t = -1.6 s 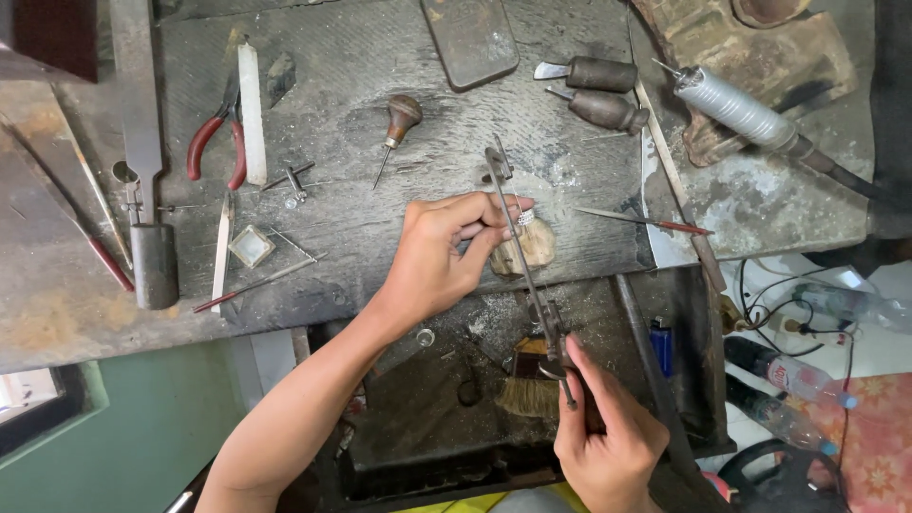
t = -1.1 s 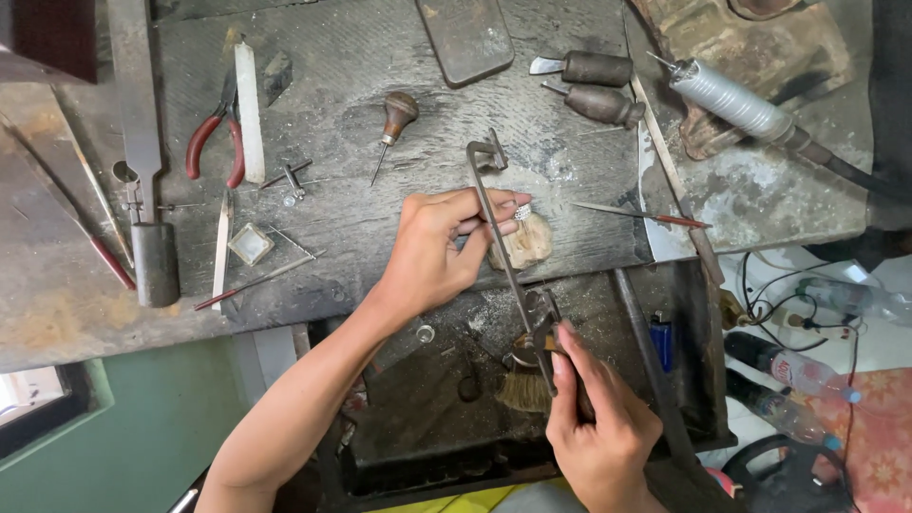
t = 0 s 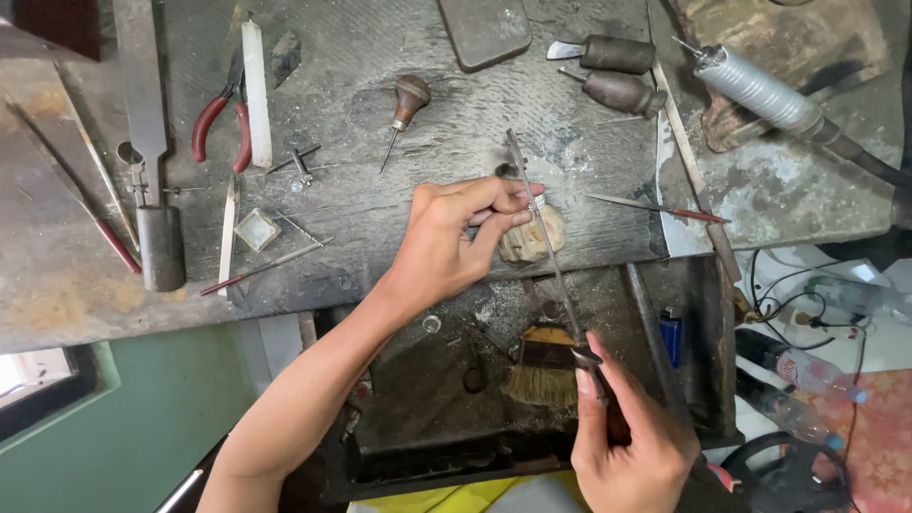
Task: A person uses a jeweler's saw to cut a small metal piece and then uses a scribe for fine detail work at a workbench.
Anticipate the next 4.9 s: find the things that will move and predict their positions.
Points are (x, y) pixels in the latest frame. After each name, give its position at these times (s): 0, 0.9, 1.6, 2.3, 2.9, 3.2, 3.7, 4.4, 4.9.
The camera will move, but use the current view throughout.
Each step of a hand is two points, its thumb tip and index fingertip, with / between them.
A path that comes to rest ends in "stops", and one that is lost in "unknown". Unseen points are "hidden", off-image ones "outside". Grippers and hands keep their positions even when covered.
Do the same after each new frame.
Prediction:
jeweler's saw: (554, 268) (561, 260) (555, 260) (557, 260) (549, 259) (544, 239) (552, 255) (556, 256) (650, 242)
right hand: (589, 371)/(595, 347) (590, 373)/(604, 345) (584, 368)/(592, 340) (582, 370)/(596, 344) (573, 364)/(584, 333) (568, 347)/(579, 317) (575, 361)/(588, 333) (584, 366)/(596, 341) (622, 383)/(634, 339)

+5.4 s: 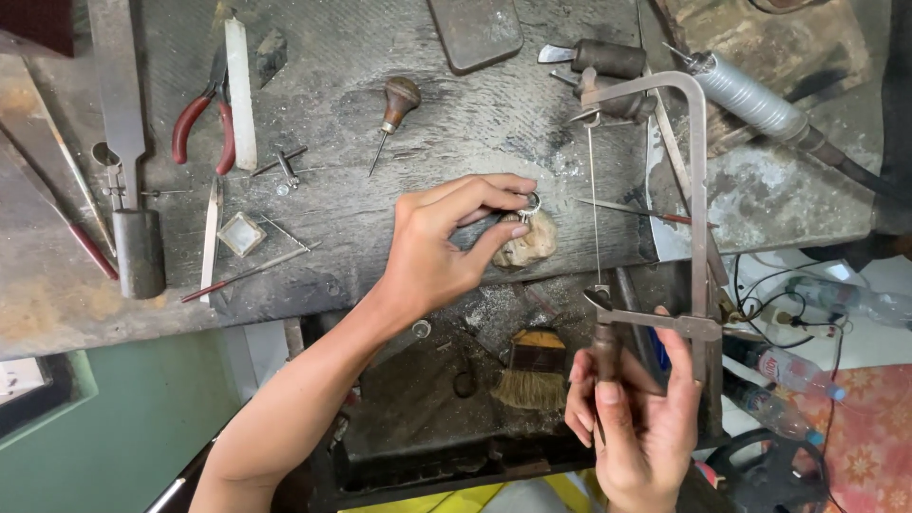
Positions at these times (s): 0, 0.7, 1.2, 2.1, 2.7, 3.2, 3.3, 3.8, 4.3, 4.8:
jeweler's saw: (698, 235) (576, 258) (579, 258) (551, 240) (575, 242) (587, 262) (578, 246) (600, 269) (556, 273) (554, 268)
left hand: (528, 224)/(523, 212) (525, 220)/(522, 220) (525, 217)/(514, 223) (525, 216)/(512, 224) (520, 214)/(515, 220) (523, 214)/(513, 222) (521, 214)/(511, 220) (525, 216)/(508, 225) (530, 221)/(514, 225) (529, 221)/(523, 219)
right hand: (609, 391)/(656, 331) (584, 371)/(589, 343) (584, 368)/(585, 339) (572, 337)/(579, 313) (581, 351)/(584, 320) (596, 380)/(599, 347) (586, 360)/(590, 325) (611, 388)/(612, 357) (574, 380)/(587, 353) (566, 377)/(580, 354)

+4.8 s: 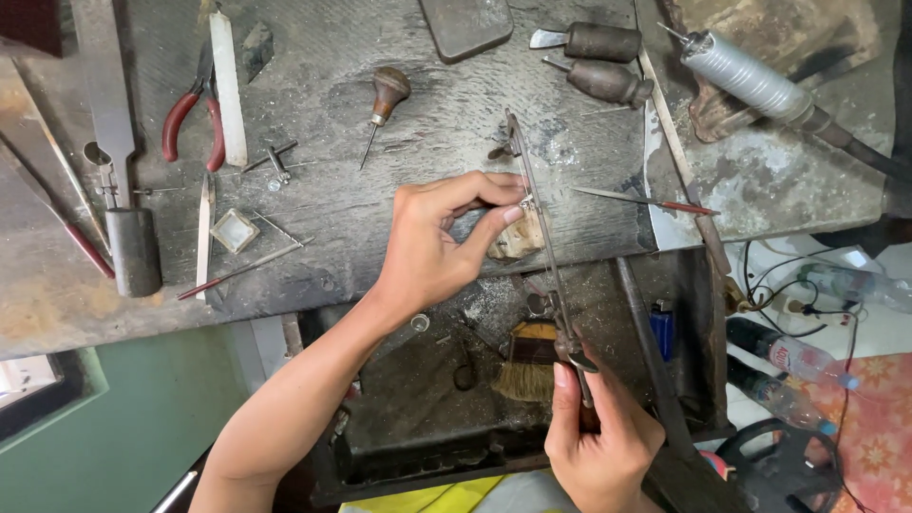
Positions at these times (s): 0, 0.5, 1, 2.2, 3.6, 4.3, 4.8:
jeweler's saw: (550, 258) (546, 257) (535, 220) (537, 234) (537, 254) (548, 250) (570, 247)
right hand: (563, 368)/(577, 345) (558, 372)/(572, 353) (547, 340)/(563, 313) (549, 356)/(564, 327) (567, 363)/(577, 333) (566, 360)/(579, 331) (562, 371)/(568, 335)

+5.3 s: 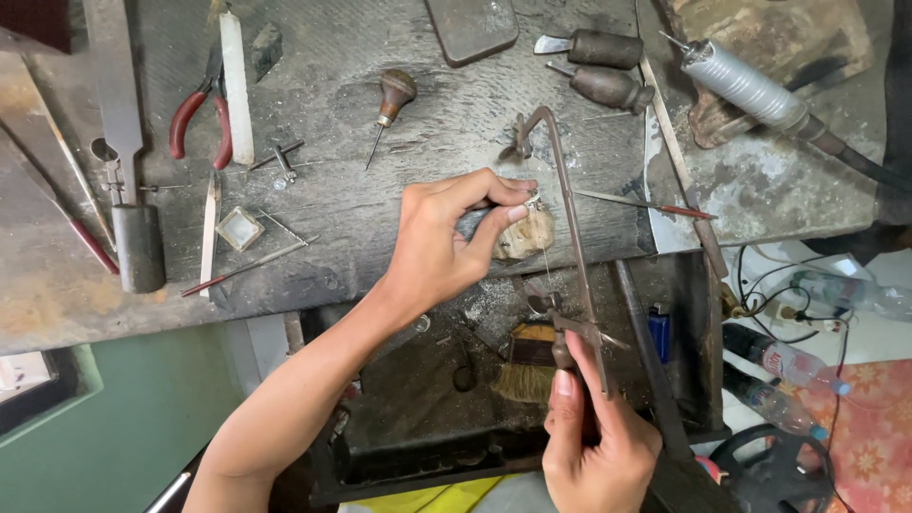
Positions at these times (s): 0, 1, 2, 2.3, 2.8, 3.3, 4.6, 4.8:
jeweler's saw: (577, 254) (547, 264) (546, 260) (543, 250) (545, 241) (550, 257) (557, 263) (549, 255)
right hand: (569, 378)/(574, 341) (564, 374)/(581, 347) (560, 369)/(570, 341) (558, 356)/(568, 327) (559, 355)/(576, 337) (561, 369)/(572, 343) (568, 377)/(579, 350) (558, 371)/(570, 350)

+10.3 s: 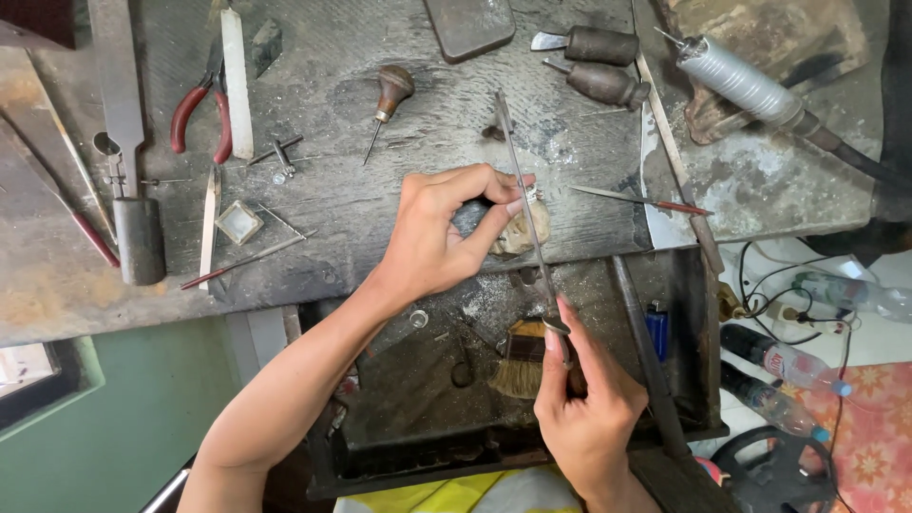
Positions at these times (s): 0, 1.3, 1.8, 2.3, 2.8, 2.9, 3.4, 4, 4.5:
jeweler's saw: (533, 235) (548, 244) (550, 253) (545, 252) (544, 251) (544, 249) (540, 247) (534, 216) (541, 224)
right hand: (553, 338)/(564, 310) (557, 357)/(570, 340) (565, 366)/(576, 340) (561, 359)/(574, 330) (561, 357)/(573, 330) (560, 356)/(573, 328) (557, 352)/(571, 326) (552, 328)/(561, 297) (555, 338)/(569, 315)

